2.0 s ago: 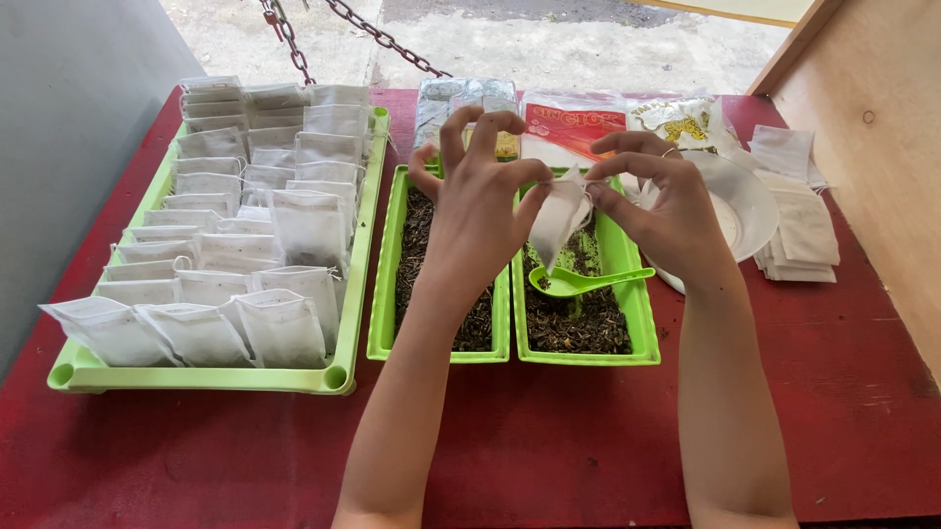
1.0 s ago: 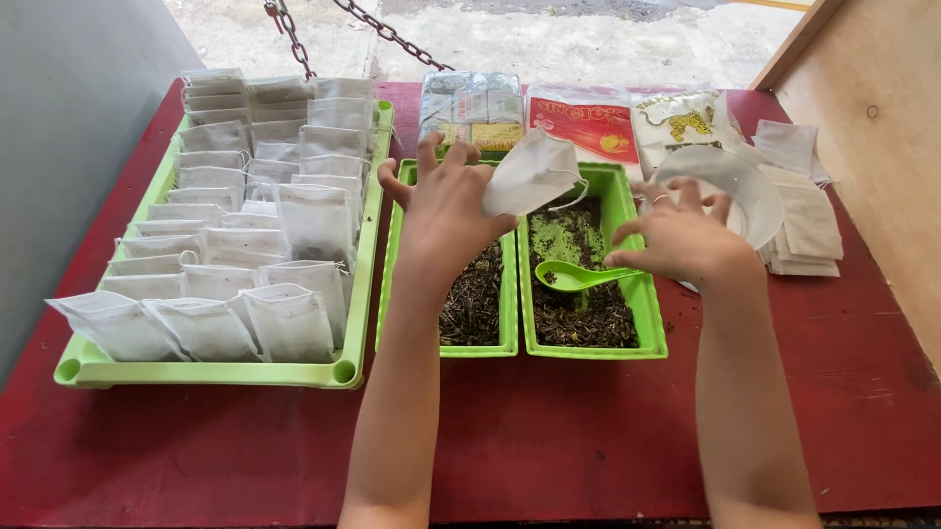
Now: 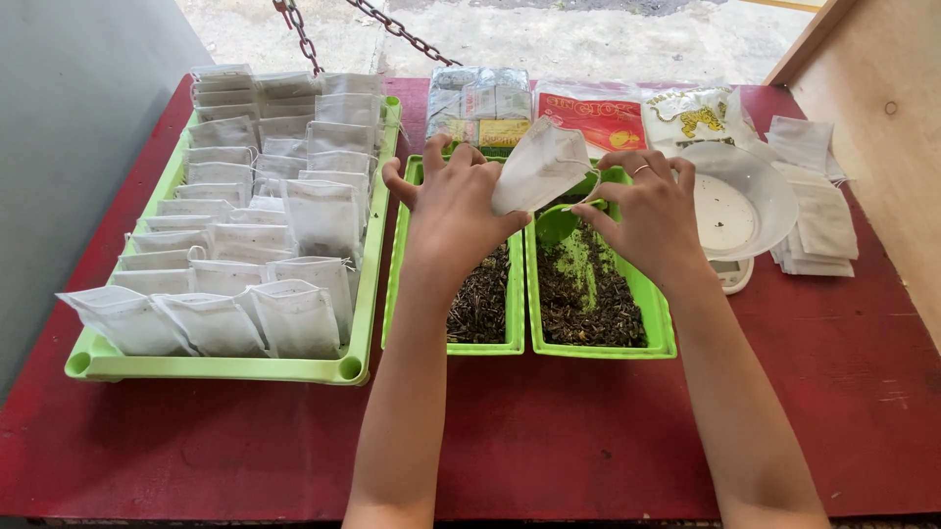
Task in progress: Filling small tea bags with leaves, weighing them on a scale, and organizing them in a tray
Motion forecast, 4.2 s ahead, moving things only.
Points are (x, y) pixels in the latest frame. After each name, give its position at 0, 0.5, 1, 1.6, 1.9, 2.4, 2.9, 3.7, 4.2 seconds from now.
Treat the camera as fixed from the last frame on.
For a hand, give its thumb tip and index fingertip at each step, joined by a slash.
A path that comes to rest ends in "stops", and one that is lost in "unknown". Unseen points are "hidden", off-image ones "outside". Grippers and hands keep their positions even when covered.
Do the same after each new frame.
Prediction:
white drawstring tea bag: (540, 166) (540, 167) (534, 187) (570, 211) (568, 209) (566, 209) (565, 211) (550, 187) (561, 154)
green plastic spoon: (570, 217) (587, 266) (630, 224) (660, 174) (659, 174) (659, 174) (658, 178) (613, 234) (593, 286)
left hand: (519, 219)/(500, 188) (523, 219)/(500, 191) (506, 236)/(490, 219) (558, 263)/(522, 249) (558, 259)/(520, 247) (554, 258)/(517, 250) (551, 260)/(517, 249) (532, 231)/(499, 217) (556, 205)/(520, 193)
right hand: (578, 208)/(595, 205) (588, 240)/(600, 248) (661, 186)/(662, 190) (715, 140)/(721, 159) (711, 142)/(716, 160) (718, 139)/(720, 156) (701, 147)/(707, 161) (646, 201)/(651, 212) (642, 237)/(647, 238)

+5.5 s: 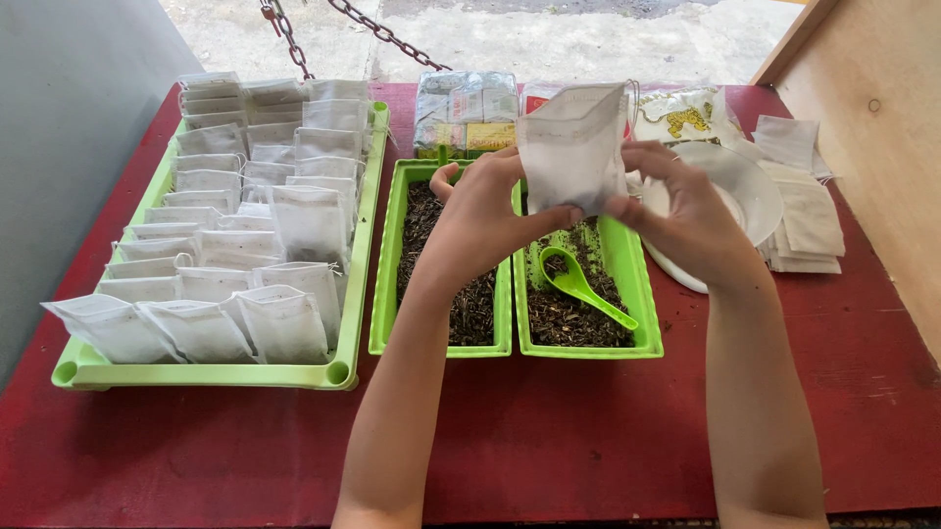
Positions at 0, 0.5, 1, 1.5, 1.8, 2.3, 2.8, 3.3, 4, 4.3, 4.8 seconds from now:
white drawstring tea bag: (572, 150) (578, 145) (565, 156) (551, 182) (552, 177) (698, 150) (722, 178) (708, 176) (710, 176) (713, 178) (712, 168)
left hand: (581, 214)/(559, 188) (552, 213)/(556, 208) (551, 212)/(542, 186) (523, 181)/(517, 179) (525, 173)/(522, 173) (678, 140)/(670, 137) (687, 175)/(687, 160) (661, 151)/(658, 139) (686, 157)/(685, 138) (701, 148)/(699, 146) (696, 146)/(692, 144)
right hand: (598, 206)/(594, 180) (575, 211)/(577, 188) (562, 212)/(562, 172) (566, 191)/(564, 190) (578, 182)/(583, 177) (734, 159)/(746, 149) (761, 193)/(765, 185) (785, 188)/(788, 179) (736, 189)/(740, 188) (733, 185)/(735, 183) (744, 178)/(755, 174)

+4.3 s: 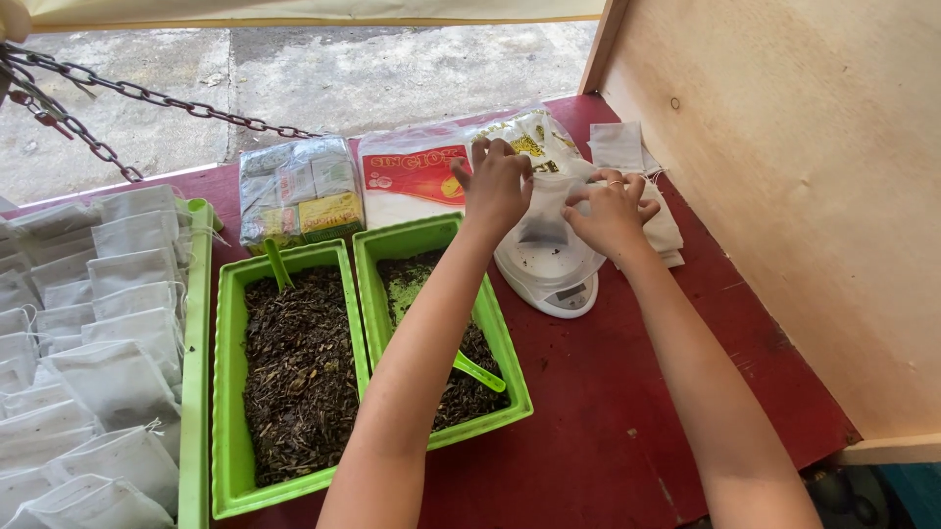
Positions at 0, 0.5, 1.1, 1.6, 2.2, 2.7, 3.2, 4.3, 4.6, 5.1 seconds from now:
white drawstring tea bag: (548, 209) (536, 210) (177, 330) (63, 438) (109, 424) stops
white drawstring tea bag: hidden hidden hidden hidden hidden hidden hidden (570, 189) (381, 232) (343, 266)
left hand: (528, 185)/(527, 182) (508, 199)/(505, 197) (75, 323)/(75, 316) outside (68, 359)/(67, 349) (395, 247)/(393, 241) (622, 233)/(620, 231) (567, 196)/(556, 191) (347, 204)/(395, 215) (336, 256)/(343, 248)
right hand: (567, 212)/(570, 208) (568, 211)/(578, 203) (216, 326)/(224, 301) (106, 441)/(116, 429) (190, 371)/(193, 358) (442, 238)/(444, 231) (644, 221)/(646, 214) (588, 190)/(591, 187) (404, 237)/(399, 226) (363, 265)/(374, 213)

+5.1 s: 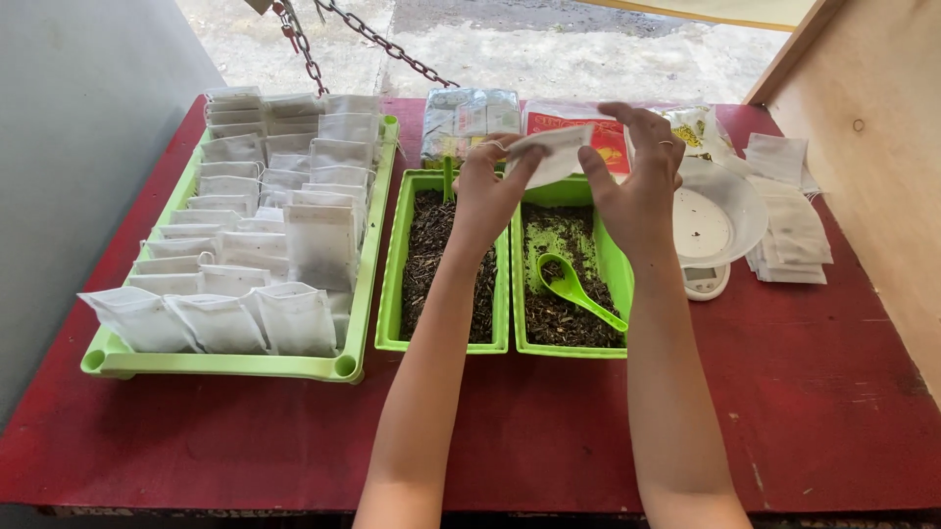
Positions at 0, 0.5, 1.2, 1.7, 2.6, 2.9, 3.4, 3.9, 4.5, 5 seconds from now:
white drawstring tea bag: (551, 154) (548, 192) (556, 183) (544, 191) (552, 190) (550, 205) (542, 200) (561, 181) (563, 181) (554, 190)
left hand: (546, 146)/(545, 147) (506, 184)/(504, 170) (560, 197)/(532, 185) (531, 184)/(534, 184) (563, 208)/(531, 159) (555, 194)/(532, 193) (538, 176)/(530, 178) (543, 173)/(533, 183) (562, 215)/(547, 213) (562, 238)/(541, 202)
right hand: (581, 148)/(600, 110) (578, 180)/(588, 170) (565, 182)/(581, 172) (561, 182)/(555, 169) (573, 167)/(577, 166) (571, 169)/(568, 167) (561, 177)/(563, 168) (586, 152)/(586, 151) (598, 151)/(600, 144) (586, 165)/(589, 150)

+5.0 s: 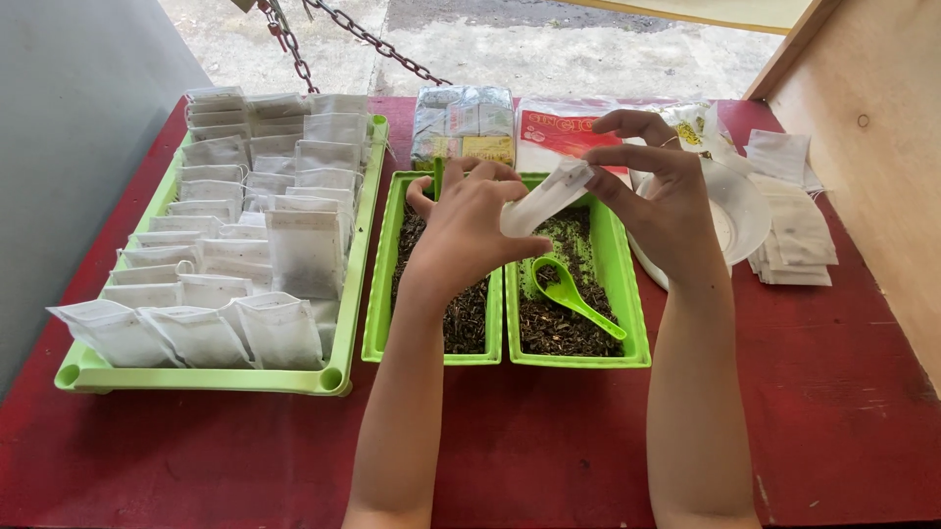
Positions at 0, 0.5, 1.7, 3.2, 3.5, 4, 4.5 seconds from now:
green plastic spoon: (573, 298) (573, 298) (576, 257) (559, 272) (585, 248) (592, 229) (598, 223)
white drawstring tea bag: (545, 198) (532, 206) (520, 197) (522, 204) (519, 202) (519, 206) (499, 215)
left hand: (555, 249)/(533, 210) (510, 240)/(506, 225) (483, 231)/(484, 213) (486, 239)/(483, 218) (483, 236)/(480, 219) (486, 238)/(481, 222) (457, 247)/(459, 234)
right hand: (579, 172)/(581, 156) (565, 197)/(559, 181) (579, 237)/(587, 226) (562, 252)/(569, 248) (596, 216)/(608, 220) (611, 200)/(612, 200) (628, 184)/(635, 190)

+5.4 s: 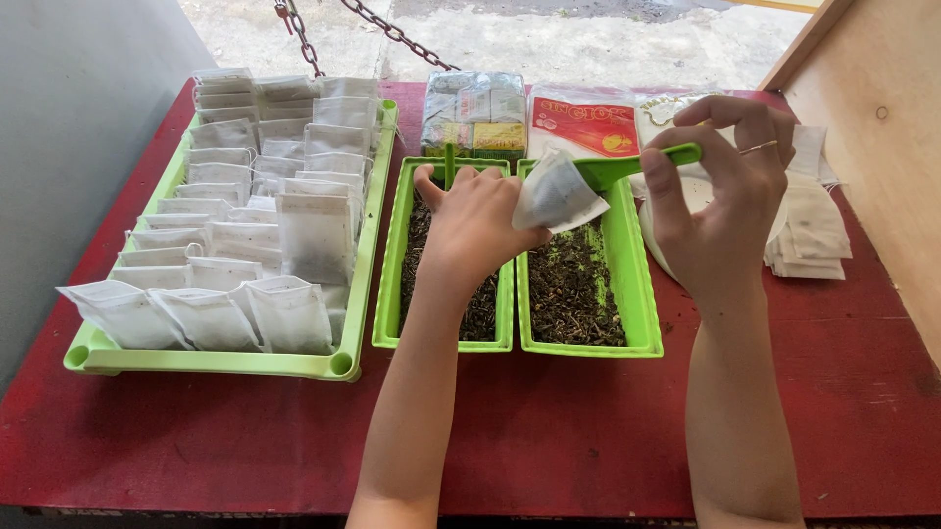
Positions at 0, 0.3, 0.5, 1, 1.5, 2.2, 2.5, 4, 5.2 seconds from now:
green plastic spoon: (623, 168) (615, 154) (621, 137) (592, 230) (594, 267) (593, 276) stops
white drawstring tea bag: (556, 194) (549, 178) (544, 174) (518, 164) (530, 172) (562, 173) (564, 180) (588, 135) (573, 147)
left hand: (554, 236)/(516, 213) (546, 221)/(512, 221) (544, 220)/(509, 211) (513, 208)/(483, 193) (519, 214)/(492, 193) (552, 220)/(525, 187) (549, 200)/(540, 191) (561, 208)/(558, 203) (570, 216)/(554, 194)
right hand: (648, 143)/(651, 152) (639, 158)/(639, 157) (664, 152)/(662, 141) (616, 192)/(625, 191) (625, 243)/(639, 252) (585, 187)/(594, 183) (593, 178)/(600, 176) (568, 202)/(575, 198) (578, 208)/(585, 196)

